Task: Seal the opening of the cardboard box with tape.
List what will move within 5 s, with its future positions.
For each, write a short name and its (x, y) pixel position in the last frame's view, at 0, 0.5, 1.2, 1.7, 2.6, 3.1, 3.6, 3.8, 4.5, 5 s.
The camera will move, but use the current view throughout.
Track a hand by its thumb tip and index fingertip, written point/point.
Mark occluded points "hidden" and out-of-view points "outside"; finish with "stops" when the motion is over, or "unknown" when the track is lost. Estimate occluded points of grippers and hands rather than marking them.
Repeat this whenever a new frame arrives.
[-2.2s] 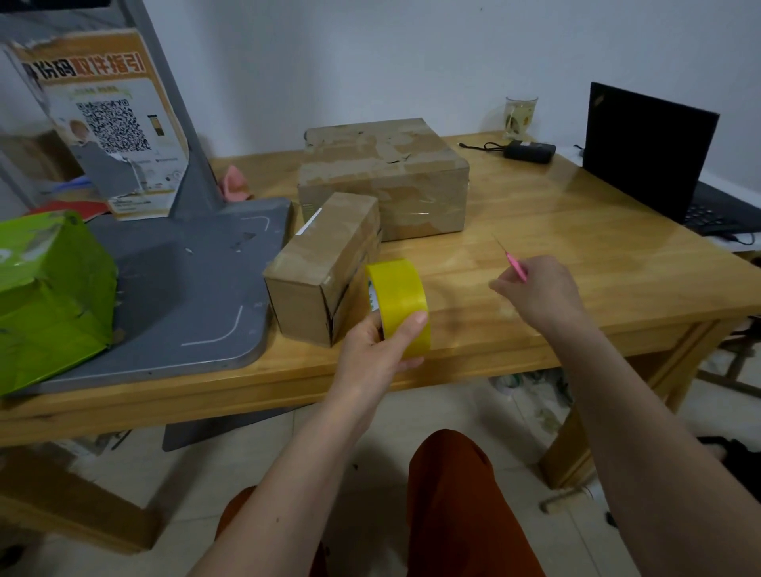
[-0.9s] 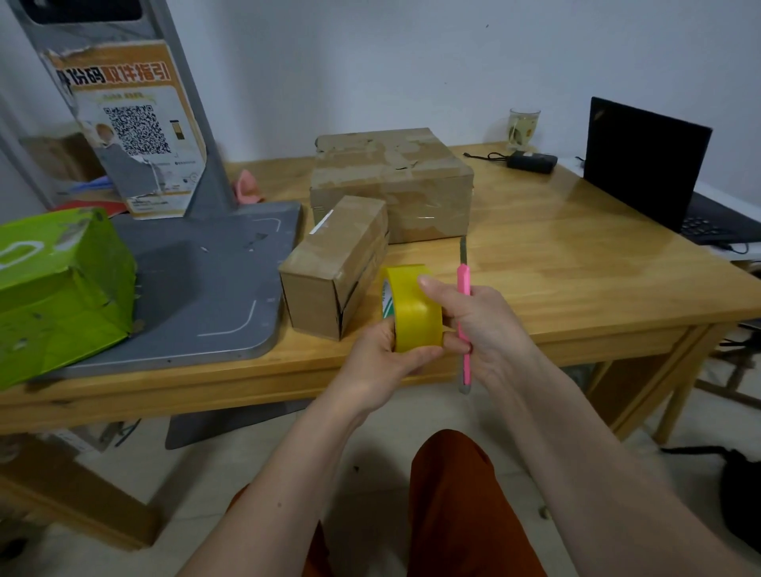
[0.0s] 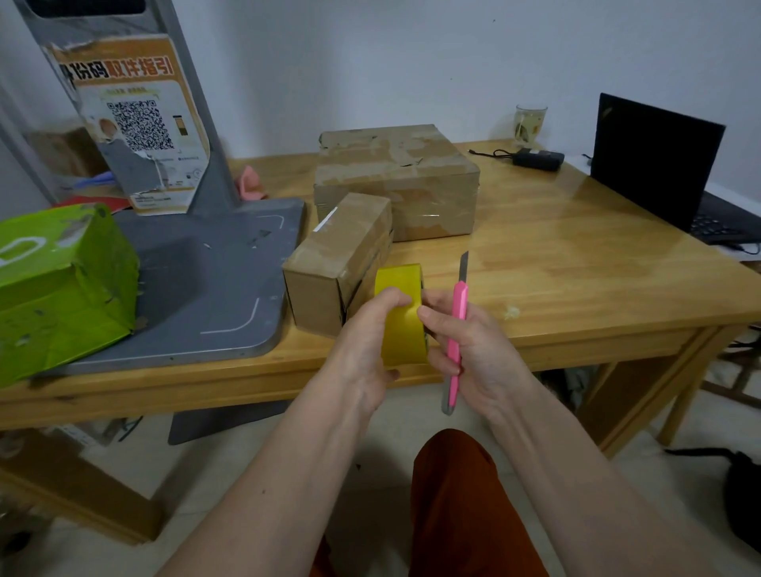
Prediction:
yellow packing tape roll: (401, 313) (408, 316) (424, 313) (424, 309) (430, 307) (422, 306) (421, 302) (428, 307) stops
pink utility knife: (455, 333) (462, 340) (488, 328) (484, 303) (461, 299) (489, 306) (481, 311) (479, 306) (481, 317) (486, 316)
left hand: (414, 301)/(421, 304) (425, 310)/(432, 305) (450, 335)/(452, 309) (448, 333)/(449, 303) (452, 331)/(459, 303) (458, 323)/(448, 298) (439, 346)/(434, 310) (443, 353)/(443, 315) (434, 356)/(430, 321) (437, 357)/(433, 322)
right hand: (414, 313)/(410, 301) (423, 316)/(410, 303) (451, 312)/(424, 313) (442, 309)/(444, 299) (444, 290)/(448, 290) (433, 291)/(439, 306) (446, 274)/(435, 303) (430, 280)/(438, 310) (448, 306)/(455, 308) (448, 309)/(459, 313)

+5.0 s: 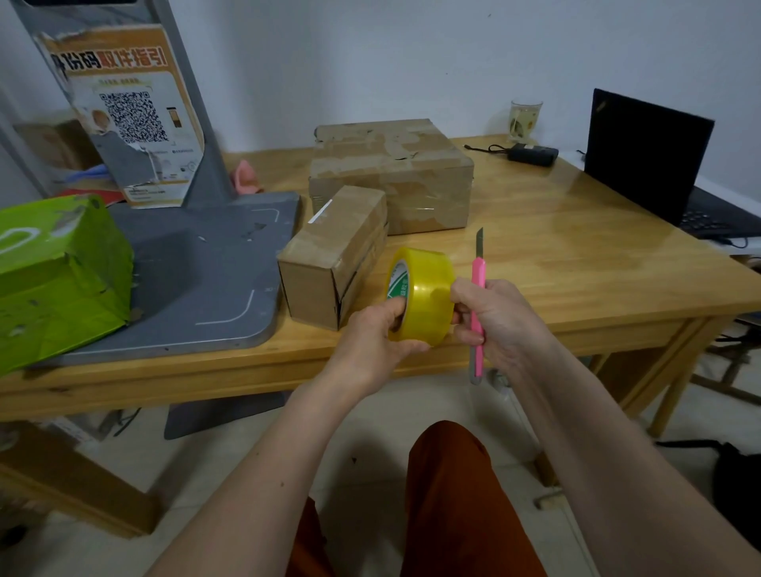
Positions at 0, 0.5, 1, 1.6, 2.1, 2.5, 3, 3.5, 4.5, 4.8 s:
yellow packing tape roll: (420, 296) (419, 297) (410, 295) (411, 280) (410, 281) (406, 283) (405, 290) stops
pink utility knife: (478, 306) (477, 308) (473, 318) (450, 309) (448, 307) (445, 304) (450, 300) stops
left hand: (431, 346)/(426, 312) (425, 349)/(425, 312) (438, 324)/(398, 249) (393, 291)/(387, 274) (390, 291)/(385, 276) (386, 292)/(386, 288) (388, 278)/(383, 278) (388, 286)/(385, 285) (383, 289)/(381, 286) (385, 290)/(382, 293)
right hand: (441, 299)/(452, 302) (433, 295)/(441, 310) (434, 272)/(415, 291) (410, 269)/(411, 286) (408, 267)/(406, 285) (403, 268)/(403, 286) (407, 268)/(408, 288) (404, 270)/(406, 290) (406, 265)/(406, 284) (408, 266)/(411, 285)

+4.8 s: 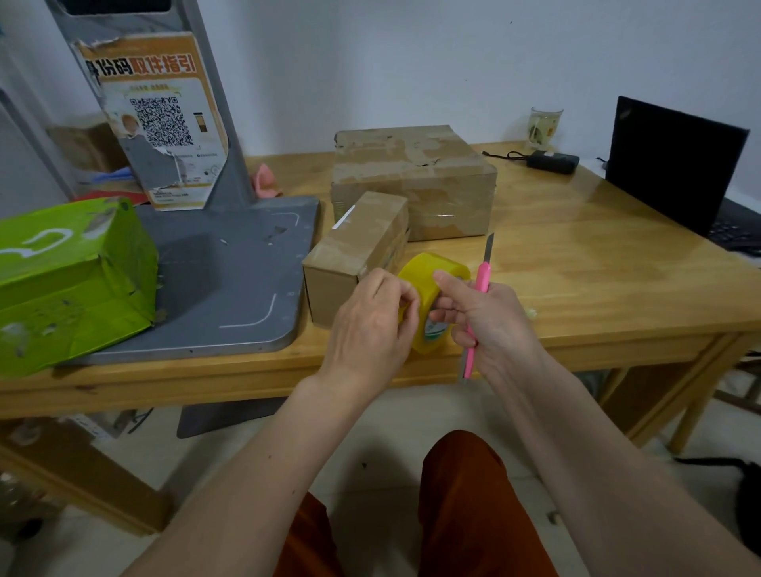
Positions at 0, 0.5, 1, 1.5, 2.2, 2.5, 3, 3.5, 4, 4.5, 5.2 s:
yellow packing tape roll: (432, 300) (432, 294) (432, 297) (442, 293) (429, 287) (430, 287) (441, 296) (455, 313) (465, 314) (431, 265) (464, 265)
pink utility knife: (477, 308) (476, 307) (474, 305) (469, 308) (460, 286) (463, 281) (473, 272) (489, 291) (502, 276) (475, 212) (507, 210)
small narrow cardboard box: (357, 257) (357, 257) (357, 257) (357, 257) (357, 257) (357, 257) (367, 248) (385, 232) (423, 221) (421, 255) (421, 255)
left hand: (412, 299)/(408, 301) (413, 308)/(412, 312) (408, 305)/(411, 307) (412, 294)/(416, 284) (407, 325)/(402, 285) (393, 304)/(395, 299) (431, 291)/(426, 288) (439, 256)/(436, 265) (429, 233)/(429, 235) (388, 193)/(385, 193) (425, 232)/(428, 193)
right hand: (435, 275)/(438, 294) (435, 271)/(433, 292) (440, 273)/(436, 291) (425, 284)/(434, 311) (411, 264)/(423, 276) (415, 264)/(429, 276) (435, 256)/(425, 287) (433, 315)/(450, 317) (439, 299)/(472, 305) (411, 228)/(431, 246) (440, 225)/(464, 242)

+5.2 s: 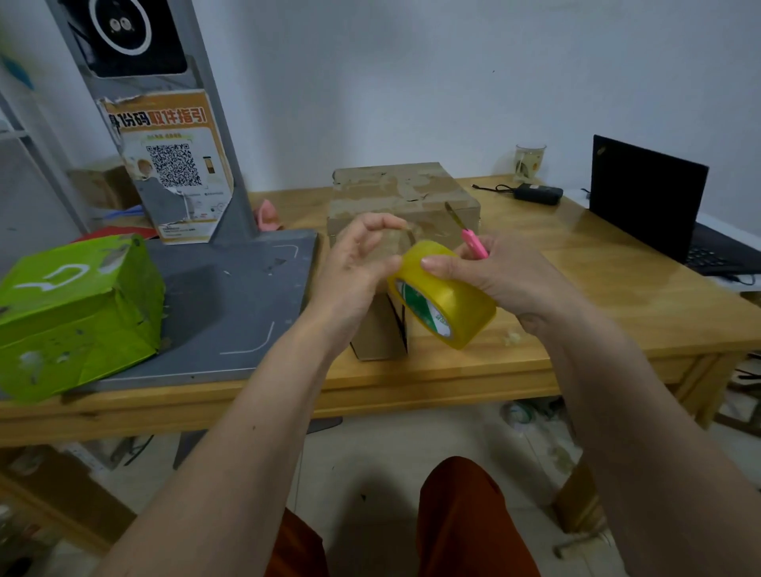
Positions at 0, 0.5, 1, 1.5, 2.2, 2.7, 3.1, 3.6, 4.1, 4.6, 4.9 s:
yellow packing tape roll: (441, 294) (492, 317) (491, 364) (478, 379) (461, 388) (467, 393) (473, 390) (471, 393) (471, 392) (477, 390) (481, 387)
pink utility knife: (477, 245) (517, 255) (509, 307) (484, 334) (482, 355) (483, 358) (485, 350) (484, 354) (488, 351) (491, 350) (500, 348)
left hand: (406, 265)/(406, 231) (422, 324)/(462, 261) (450, 296)/(442, 297) (427, 314)/(424, 318) (407, 307)/(398, 314) (431, 352)/(433, 349) (435, 350)/(441, 325) (434, 343)/(435, 336) (401, 330)/(418, 317) (424, 358)/(436, 343) (435, 337)/(434, 338)
right hand: (417, 259)/(442, 273) (456, 278)/(485, 292) (454, 333)/(489, 348) (433, 358)/(487, 360) (441, 403)/(456, 387) (438, 408)/(484, 385) (438, 404)/(481, 386) (438, 404)/(486, 382) (439, 401)/(472, 384) (442, 400)/(483, 380) (451, 402)/(494, 381)

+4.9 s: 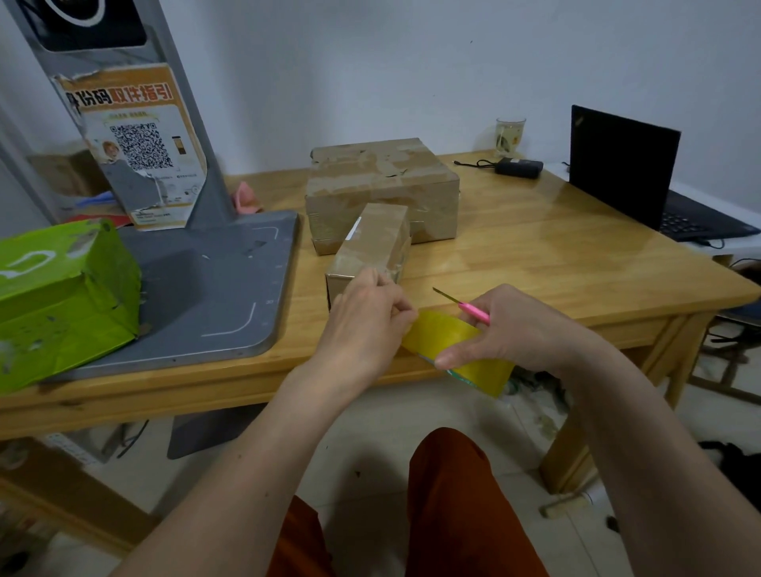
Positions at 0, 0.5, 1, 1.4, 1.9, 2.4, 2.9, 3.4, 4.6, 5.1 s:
yellow packing tape roll: (459, 352) (455, 297) (421, 297) (406, 296) (418, 302) (422, 292) (408, 301) (425, 294) stops
pink utility knife: (476, 313) (473, 271) (432, 277) (426, 285) (458, 285) (450, 270) (421, 287) (427, 298) (411, 321) (395, 342)
small narrow cardboard box: (370, 253) (370, 253) (350, 253) stops
left hand: (414, 306)/(413, 308) (428, 294)/(431, 308) (389, 317)/(378, 308) (377, 301)/(355, 303) (370, 276)/(354, 276) (364, 258)/(340, 268) (364, 296)/(340, 316) (352, 353)/(355, 352) (374, 335)/(367, 345) (366, 329)/(365, 344)
right hand: (429, 367)/(472, 346) (422, 300)/(455, 300) (405, 298)/(439, 298) (388, 301)/(414, 301) (419, 319)/(420, 307) (407, 294)/(416, 290) (393, 311)/(415, 302) (408, 315)/(420, 297) (406, 317)/(410, 341) (398, 332)/(394, 331)

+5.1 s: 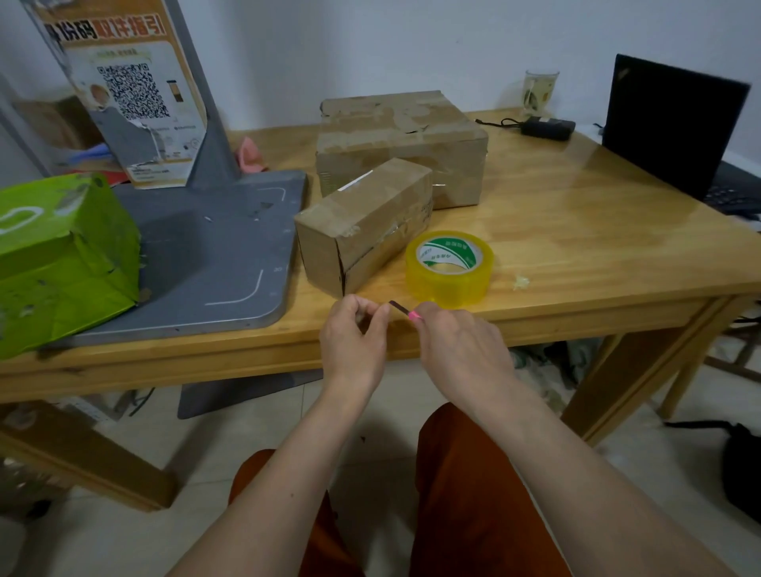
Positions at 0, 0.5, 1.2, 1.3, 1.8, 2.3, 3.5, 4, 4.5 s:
pink utility knife: (415, 318) (413, 331) (409, 288) (411, 288) (417, 283) (468, 302) (541, 251) (536, 256) (546, 224)
left hand: (384, 303)/(382, 318) (378, 302)/(378, 318) (379, 313)/(376, 316) (378, 315)/(375, 317) (378, 332)/(377, 327) (429, 341)/(438, 344) (508, 332)/(521, 329) (430, 302)/(432, 291) (399, 286)/(390, 271)
right hand: (420, 307)/(414, 306) (417, 318)/(415, 322) (402, 296)/(396, 277) (402, 296)/(400, 286) (398, 291)/(400, 275) (436, 334)/(434, 338) (522, 275)/(524, 276) (510, 276)/(526, 272) (515, 248)/(519, 242)

